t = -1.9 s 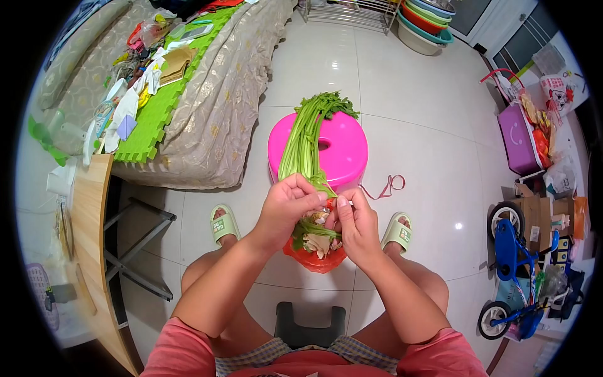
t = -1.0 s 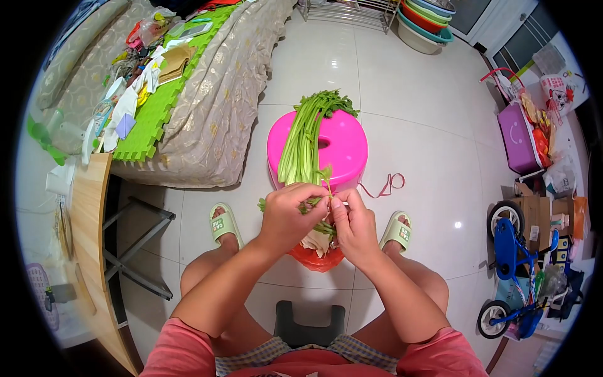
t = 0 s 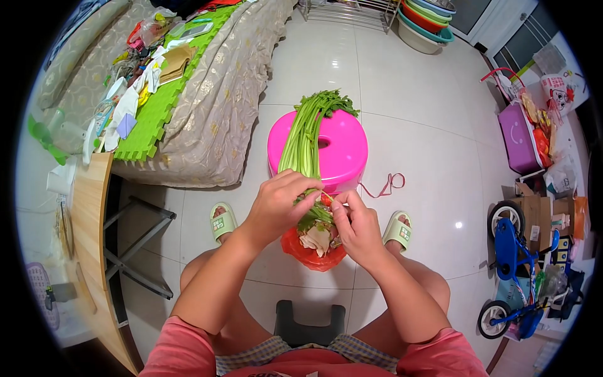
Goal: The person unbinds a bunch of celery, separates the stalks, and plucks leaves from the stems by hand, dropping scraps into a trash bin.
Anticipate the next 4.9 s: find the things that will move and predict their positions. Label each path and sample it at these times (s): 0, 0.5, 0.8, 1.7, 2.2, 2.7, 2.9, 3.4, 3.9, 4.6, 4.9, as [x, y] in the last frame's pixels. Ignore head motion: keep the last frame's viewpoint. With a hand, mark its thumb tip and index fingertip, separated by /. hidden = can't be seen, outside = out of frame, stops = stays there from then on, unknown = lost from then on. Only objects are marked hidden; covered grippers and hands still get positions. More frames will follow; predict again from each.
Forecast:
leafy celery stalks: [330, 201] [342, 205] [377, 192] [309, 164] [299, 171] [233, 146] [216, 143] [255, 148] [295, 171] [309, 174] [323, 174]
left hand: [315, 195]/[318, 186] [304, 181]/[304, 173] [307, 244]/[321, 226] [312, 186]/[311, 178] [317, 186]/[319, 183] [253, 149]/[255, 143] [242, 146]/[241, 138] [278, 170]/[280, 162] [302, 185]/[300, 166] [303, 186]/[300, 179] [300, 184]/[296, 180]
right hand: [335, 206]/[338, 207] [355, 192]/[354, 198] [387, 168]/[380, 174] [327, 214]/[325, 208] [336, 198]/[337, 197] [403, 171]/[398, 166] [381, 178]/[375, 175] [368, 162]/[368, 158] [308, 200]/[306, 191] [316, 192]/[316, 185] [327, 183]/[328, 178]

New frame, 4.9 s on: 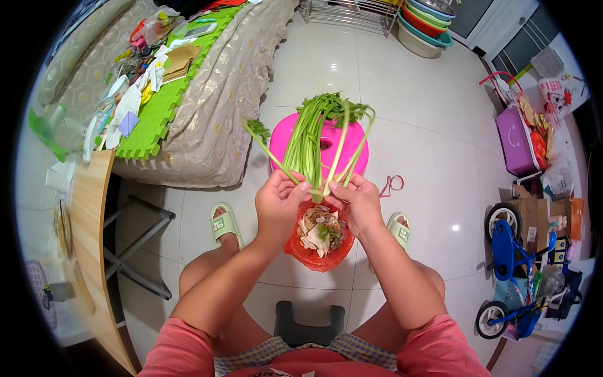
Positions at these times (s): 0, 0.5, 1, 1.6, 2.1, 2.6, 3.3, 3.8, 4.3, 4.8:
leafy celery stalks: [328, 174] [319, 169] [325, 178] [319, 170] [305, 163] [310, 160] [308, 160] [310, 161] [326, 160] [334, 156]
left hand: [305, 184]/[301, 180] [313, 188]/[315, 181] [299, 181]/[301, 176] [306, 184]/[307, 172] [303, 179]/[305, 171] [305, 181]/[303, 173] [308, 183]/[309, 179] [312, 188]/[312, 184] [313, 194]/[313, 193] [318, 193]/[317, 191]
right hand: [331, 183]/[332, 178] [320, 192]/[319, 183] [328, 182]/[329, 175] [333, 187]/[329, 178] [312, 197]/[316, 197] [314, 196]/[317, 194] [322, 191]/[318, 195] [323, 191]/[317, 192] [331, 184]/[325, 189] [337, 183]/[333, 188]

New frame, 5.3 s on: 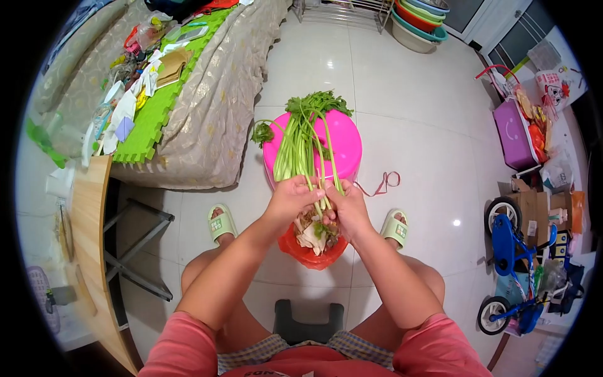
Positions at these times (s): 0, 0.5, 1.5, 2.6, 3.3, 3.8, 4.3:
leafy celery stalks: [329, 156] [441, 108] [387, 166] [359, 151] [368, 183] [376, 187] [395, 186]
left hand: [323, 191]/[324, 186] [332, 170]/[327, 168] [314, 163]/[310, 158] [359, 171]/[360, 169] [359, 205]/[367, 215] [365, 237]/[368, 240] [352, 257]/[354, 254]
right hand: [326, 183]/[325, 188] [431, 152]/[417, 149] [390, 171]/[380, 172] [341, 201]/[340, 194] [383, 159]/[371, 152] [392, 159]/[386, 150] [411, 152]/[399, 146]

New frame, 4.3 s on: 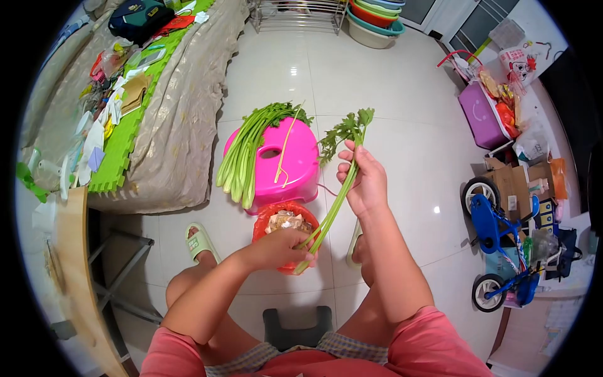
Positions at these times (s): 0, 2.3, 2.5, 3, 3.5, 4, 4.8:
leafy celery stalks: [347, 184] hidden hidden [304, 183] [304, 177] [293, 176] [290, 195]

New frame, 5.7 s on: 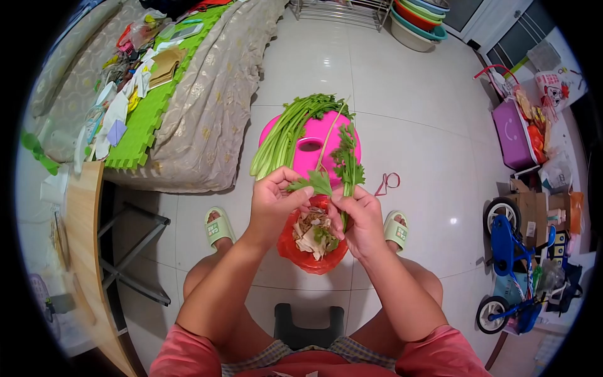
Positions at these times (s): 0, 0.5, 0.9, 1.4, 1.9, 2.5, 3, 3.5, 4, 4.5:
leafy celery stalks: [347, 195] [346, 196] [340, 197] [359, 188] [378, 222] [375, 244] [361, 237] [370, 230] [359, 234] [357, 233]
left hand: [310, 190]/[309, 179] [322, 201]/[318, 196] [318, 202]/[315, 197] [318, 219]/[318, 212] [322, 239]/[328, 230] [339, 246]/[339, 234] [336, 236]/[335, 223] [333, 234]/[330, 228] [332, 238]/[324, 225] [335, 238]/[326, 210]
right hand: [338, 196]/[334, 195] [333, 198]/[332, 197] [327, 201]/[327, 202] [347, 190]/[345, 190] [365, 224]/[363, 223] [362, 247]/[358, 246] [348, 242]/[345, 240] [357, 228]/[354, 225] [349, 237]/[347, 235] [347, 239]/[345, 240]

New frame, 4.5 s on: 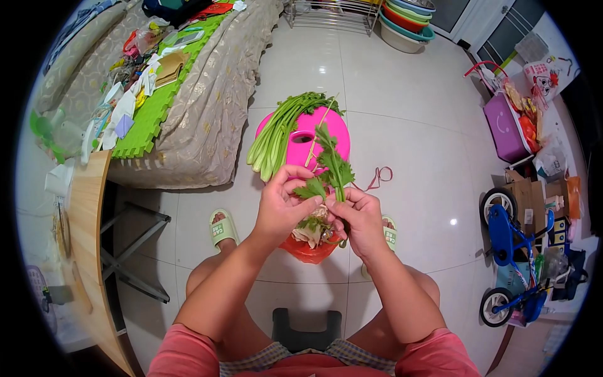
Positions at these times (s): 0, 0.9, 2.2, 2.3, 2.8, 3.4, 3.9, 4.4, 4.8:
leafy celery stalks: [340, 195] [344, 194] [342, 195] [341, 196] [327, 202] [334, 195] [332, 197] [326, 197] [334, 197]
left hand: [319, 200]/[310, 175] [310, 206]/[312, 195] [313, 205]/[315, 197] [313, 205]/[316, 196] [315, 201]/[311, 190] [313, 201]/[312, 194] [315, 202]/[314, 198] [310, 204]/[307, 201] [305, 201]/[305, 195]
right hand: [331, 201]/[330, 203] [336, 197]/[332, 201] [332, 199]/[333, 203] [331, 199]/[332, 203] [319, 209]/[316, 208] [330, 197]/[330, 197] [329, 199]/[329, 199] [322, 204]/[325, 203] [328, 201]/[331, 201]

